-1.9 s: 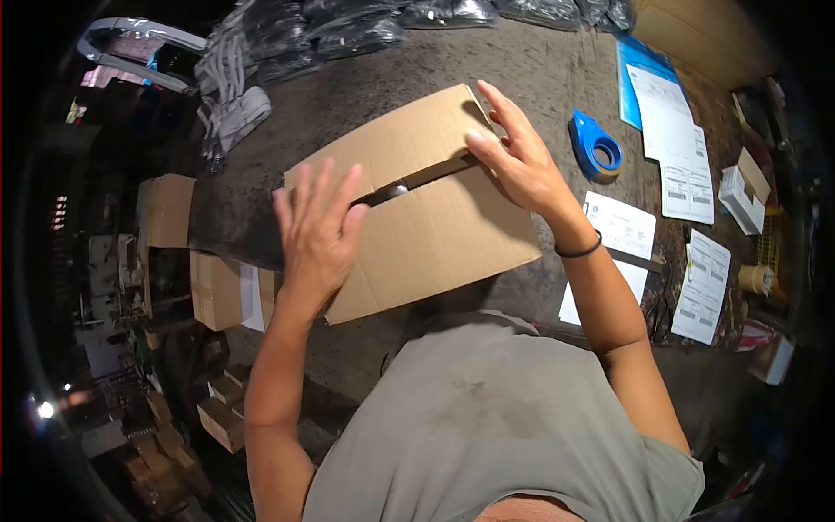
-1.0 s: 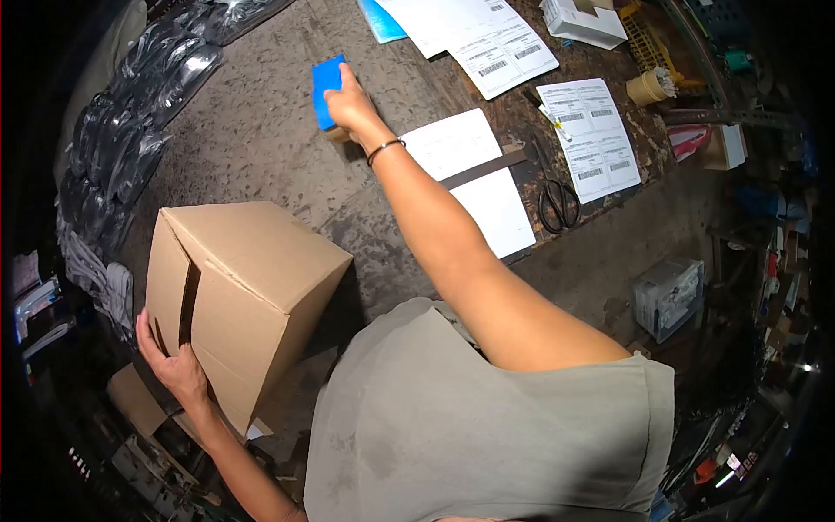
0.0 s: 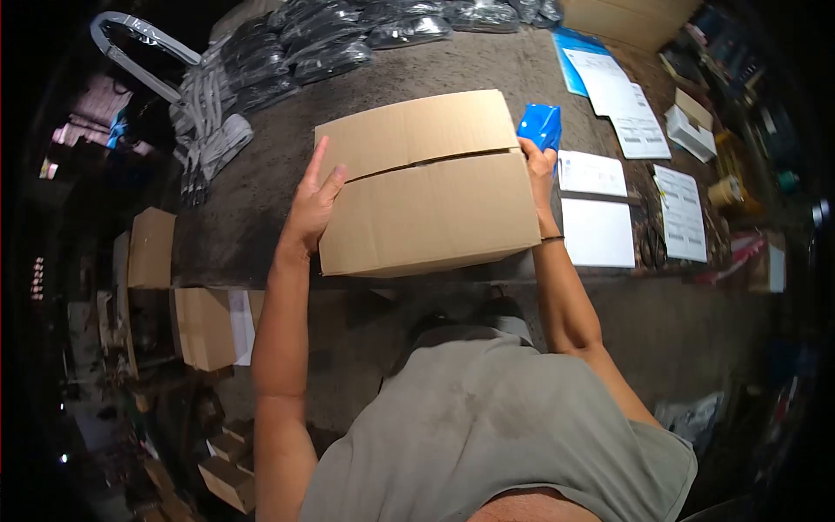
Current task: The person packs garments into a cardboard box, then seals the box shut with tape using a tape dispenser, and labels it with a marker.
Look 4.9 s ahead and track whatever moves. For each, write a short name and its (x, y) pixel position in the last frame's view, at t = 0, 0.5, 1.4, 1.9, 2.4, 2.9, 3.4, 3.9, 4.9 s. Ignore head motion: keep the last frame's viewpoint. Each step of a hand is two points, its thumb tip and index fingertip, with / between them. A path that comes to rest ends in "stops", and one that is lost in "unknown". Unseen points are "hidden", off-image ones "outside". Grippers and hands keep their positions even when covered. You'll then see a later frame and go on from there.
brown cardboard box: (428, 185) (451, 264) (428, 330) (444, 311) stops
blue tape dispenser: (539, 132) (571, 183) (436, 409) (423, 409) (413, 395) (432, 406) (429, 395) (435, 399) (438, 403)
left hand: (343, 163)/(331, 141) (382, 302)/(332, 253) (394, 379)/(348, 335) (416, 353)/(432, 339) (418, 331)/(417, 332) (419, 264)/(416, 258) (423, 263)/(425, 256) (461, 280)/(479, 229) (434, 257)/(436, 256)
right hand: (510, 152)/(509, 143) (545, 212)/(549, 194) (432, 437)/(479, 385) (419, 443)/(462, 400) (407, 440)/(455, 383) (422, 452)/(475, 382) (419, 439)/(471, 369) (427, 445)/(474, 376) (431, 451)/(482, 380)

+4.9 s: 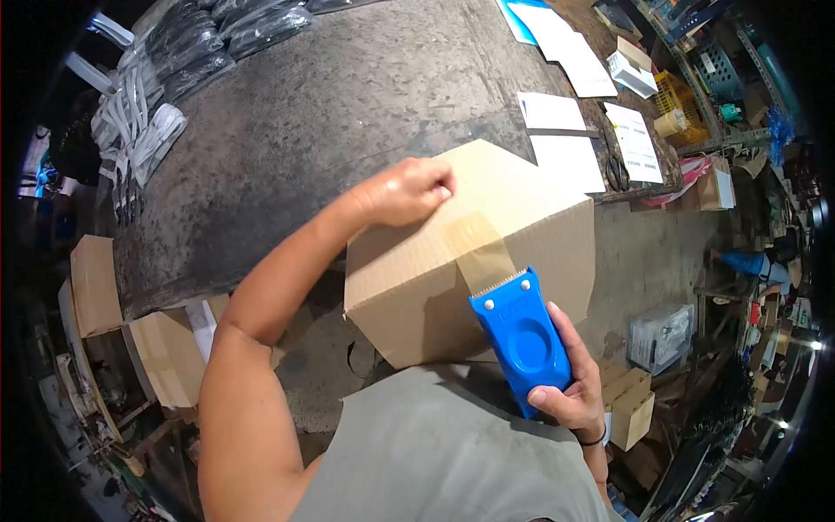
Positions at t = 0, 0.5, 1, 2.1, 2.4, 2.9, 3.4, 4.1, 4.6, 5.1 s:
brown cardboard box: (467, 251) (467, 251) (462, 260) (459, 157) (446, 154) (436, 135) (438, 140) (434, 136) (428, 132) (424, 128)
blue tape dispenser: (522, 341) (521, 342) (513, 259) (453, 83) (453, 83) (453, 83) (447, 60) (450, 53) stops
left hand: (447, 195)/(447, 196) (453, 193)/(451, 191) (427, 289)/(397, 230) (471, 233)/(425, 138) (479, 246)/(413, 127) (455, 225)/(411, 113) (454, 211)/(403, 119) (443, 190)/(381, 107) (456, 218)/(399, 102) (459, 214)/(402, 103)
right hand: (530, 396)/(549, 305) (527, 398)/(549, 305) (558, 315)/(553, 229) (547, 51)/(488, 43) (499, 62)/(477, 47) (498, 26)/(480, 24) (424, 1)/(425, 32) (563, 99)/(528, 91) (530, 115)/(527, 91) (525, 112)/(523, 87)

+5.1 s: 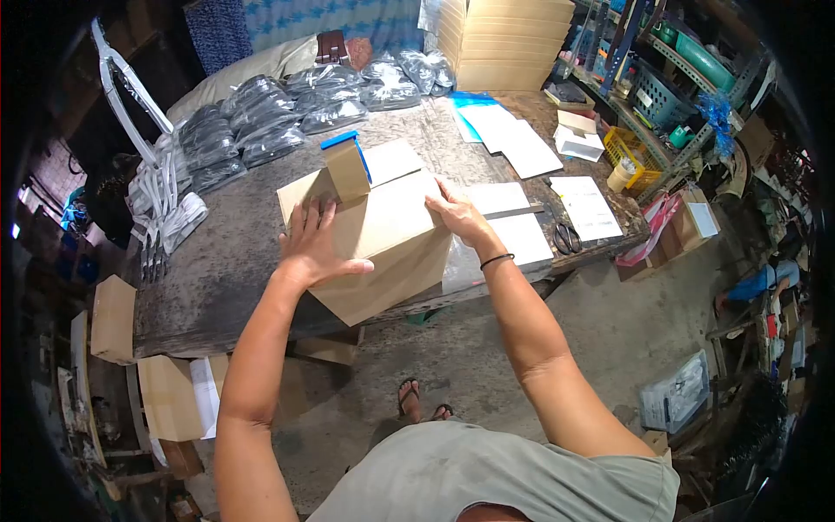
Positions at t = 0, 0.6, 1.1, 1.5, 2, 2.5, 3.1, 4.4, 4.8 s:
brown cardboard box: (369, 224) (371, 237) (364, 248) (367, 239) (371, 229) stops
blue tape dispenser: (346, 166) (346, 166) (364, 194) (425, 318) (424, 323) (456, 370) (427, 253) (434, 295) (450, 292)
right hand: (427, 196)/(431, 178) (375, 119)/(383, 125) (347, 178)/(355, 173) (429, 351)/(442, 292) (431, 351)/(442, 301) (451, 377)/(466, 356) (385, 260)/(446, 244) (392, 274)/(418, 281) (407, 268)/(434, 276)

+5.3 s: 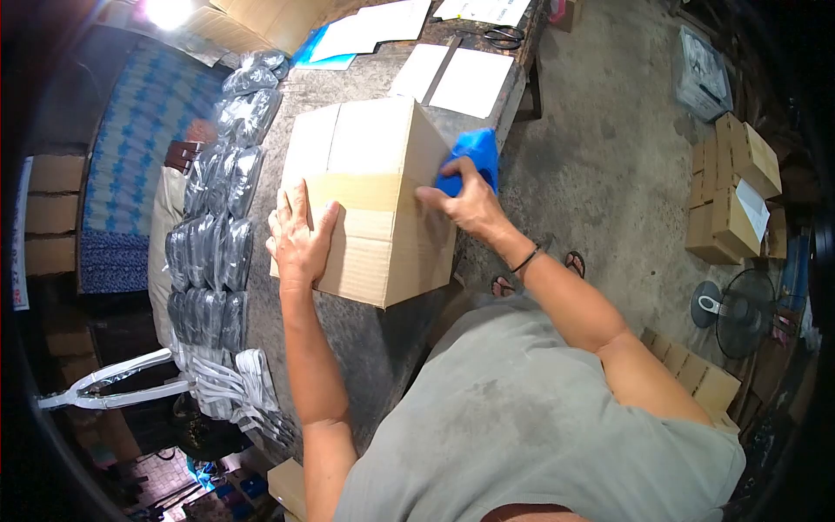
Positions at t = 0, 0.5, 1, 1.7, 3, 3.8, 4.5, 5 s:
brown cardboard box: (369, 200) (366, 196) (366, 199) (354, 231) (283, 248) (330, 234) (375, 212) (333, 240)
blue tape dispenser: (471, 162) (490, 148) (451, 69) (397, 107) (255, 221) (264, 234) (275, 226) (277, 222)
left hand: (337, 206)/(297, 183) (296, 189)/(298, 190) (263, 218)/(241, 218) (271, 274)/(284, 268) (230, 284)/(241, 283) (294, 272)/(304, 266) (326, 258)/(326, 262) (335, 280)/(339, 279)
right hand: (418, 198)/(448, 174) (477, 171)/(485, 163) (445, 86)/(448, 79) (416, 129)/(391, 85) (259, 209)/(244, 203) (247, 230)/(258, 215) (246, 229)/(273, 203) (248, 226)/(272, 199)

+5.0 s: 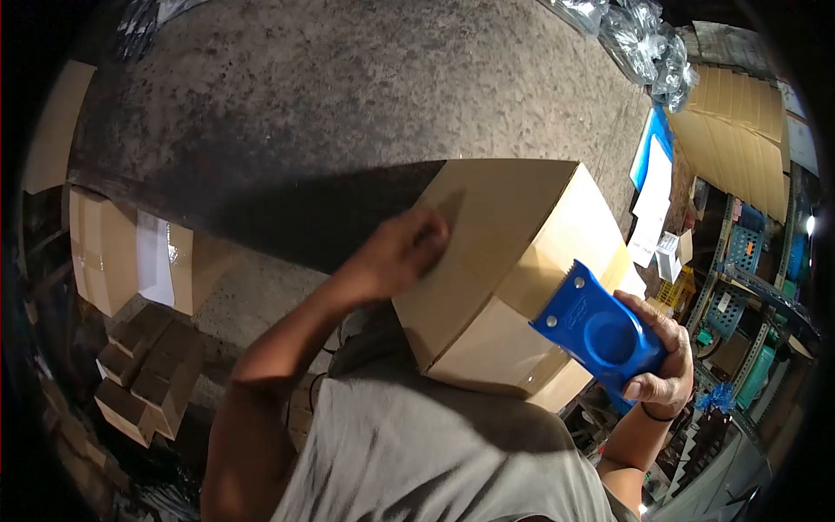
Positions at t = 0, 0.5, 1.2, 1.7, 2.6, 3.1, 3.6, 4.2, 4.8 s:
brown cardboard box: (511, 277) (511, 277) (536, 317) (518, 279) stops
blue tape dispenser: (600, 333) (599, 329) (632, 381) (636, 395) (615, 373) (610, 363) (610, 364) (618, 375) (628, 380)
left hand: (445, 243)/(441, 242) (459, 219)/(456, 221) (497, 306)/(504, 239) (485, 295)/(494, 228) (564, 320)/(567, 296) (539, 303)/(536, 285) (590, 328)/(588, 319) (574, 361)/(597, 332) (616, 309)/(635, 269)
right hand: (629, 395)/(622, 295) (630, 400)/(622, 296) (635, 396)/(629, 309) (640, 417)/(646, 371) (617, 387)/(616, 343) (612, 382)/(613, 337) (613, 378)/(612, 334) stops

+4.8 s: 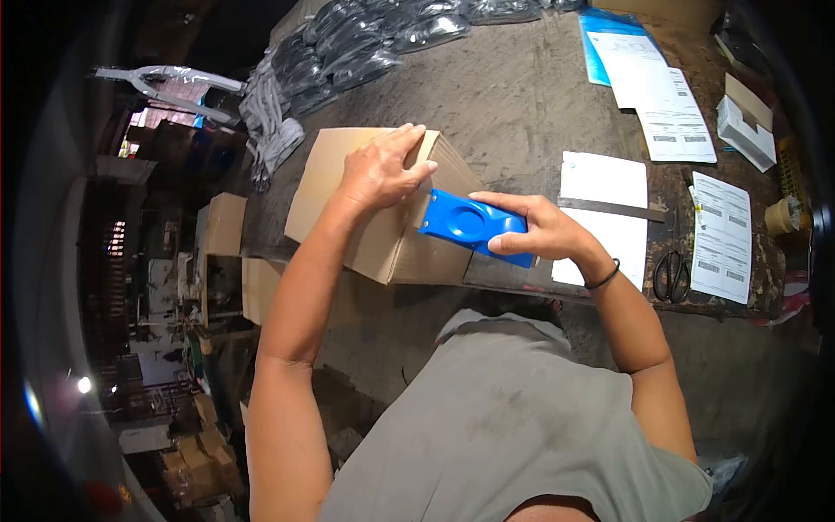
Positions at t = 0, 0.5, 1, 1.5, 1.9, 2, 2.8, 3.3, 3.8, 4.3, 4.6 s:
blue tape dispenser: (476, 226) (516, 250) (515, 215) (479, 207) (463, 196) (462, 194) (578, 113) stops
left hand: (424, 170)/(412, 131) (409, 248)/(422, 202) (414, 233)/(419, 184) unknown
right hand: (495, 248)/(475, 201) (538, 278)/(520, 220) (505, 236)/(525, 190) (455, 230)/(498, 185) (431, 237)/(480, 182) (426, 241)/(479, 183) (480, 141)/(484, 142) (426, 207)/(431, 212) (434, 237)/(436, 243) (427, 233)/(430, 238) (421, 234)/(425, 237)

